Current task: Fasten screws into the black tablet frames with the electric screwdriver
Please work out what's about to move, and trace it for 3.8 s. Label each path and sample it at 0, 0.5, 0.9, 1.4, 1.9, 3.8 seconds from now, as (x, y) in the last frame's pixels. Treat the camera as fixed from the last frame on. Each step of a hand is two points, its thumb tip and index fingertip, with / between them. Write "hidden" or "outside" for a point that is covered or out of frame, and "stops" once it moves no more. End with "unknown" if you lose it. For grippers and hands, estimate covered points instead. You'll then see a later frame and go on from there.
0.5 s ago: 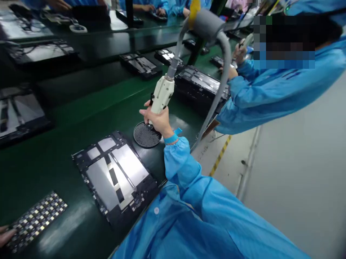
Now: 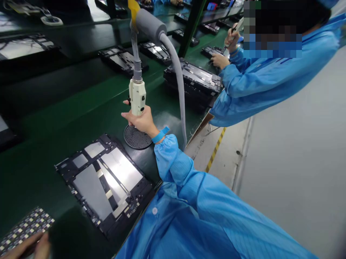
white electric screwdriver: (137, 96) (135, 94) (4, 141) (21, 146) (10, 154) outside
right hand: (119, 112)/(123, 104) (113, 112)/(117, 103) outside outside/(8, 182) outside/(3, 191) unknown

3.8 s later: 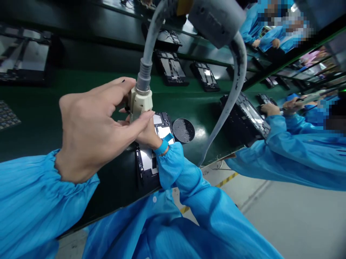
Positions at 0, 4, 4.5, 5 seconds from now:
white electric screwdriver: (141, 105) (221, 116) (143, 99) (122, 106)

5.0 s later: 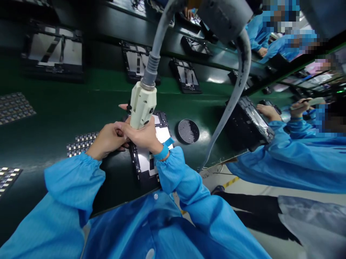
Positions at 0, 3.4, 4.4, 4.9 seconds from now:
white electric screwdriver: (143, 104) (206, 105) (157, 101) (155, 106)
left hand: (134, 137)/(132, 133) (124, 154)/(133, 136) (150, 170)/(159, 169) (157, 177)/(166, 173)
right hand: (114, 122)/(121, 119) (190, 111)/(192, 107) (130, 114)/(138, 113) (131, 118)/(138, 119)

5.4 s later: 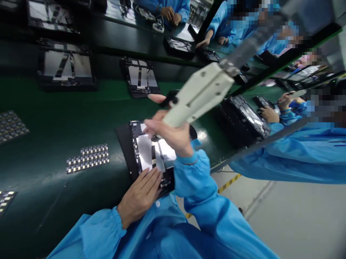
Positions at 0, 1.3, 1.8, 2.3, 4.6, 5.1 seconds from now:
white electric screwdriver: (197, 94) (208, 121) (203, 118) hidden (215, 121) (211, 120)
black tablet frame: (153, 155) outside outside outside hidden hidden
black tablet frame: (66, 66) (66, 66) (66, 66) (57, 60) (150, 151) (150, 151)
left hand: (159, 188)/(163, 177) outside outside (44, 86)/(42, 72) unknown
right hand: (144, 126)/(145, 116) (188, 157)/(169, 150) (189, 156)/(168, 145) unknown

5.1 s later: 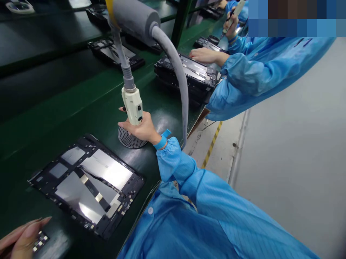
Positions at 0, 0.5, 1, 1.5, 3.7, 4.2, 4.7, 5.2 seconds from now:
white electric screwdriver: (132, 105) outside outside outside (97, 93) outside outside outside

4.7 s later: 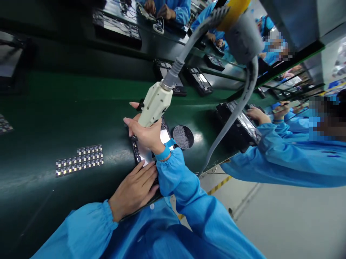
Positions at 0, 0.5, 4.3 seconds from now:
white electric screwdriver: (155, 104) (148, 108) (212, 118)
right hand: (122, 117)/(128, 116) (119, 120)/(124, 119) (190, 117)/(195, 107)

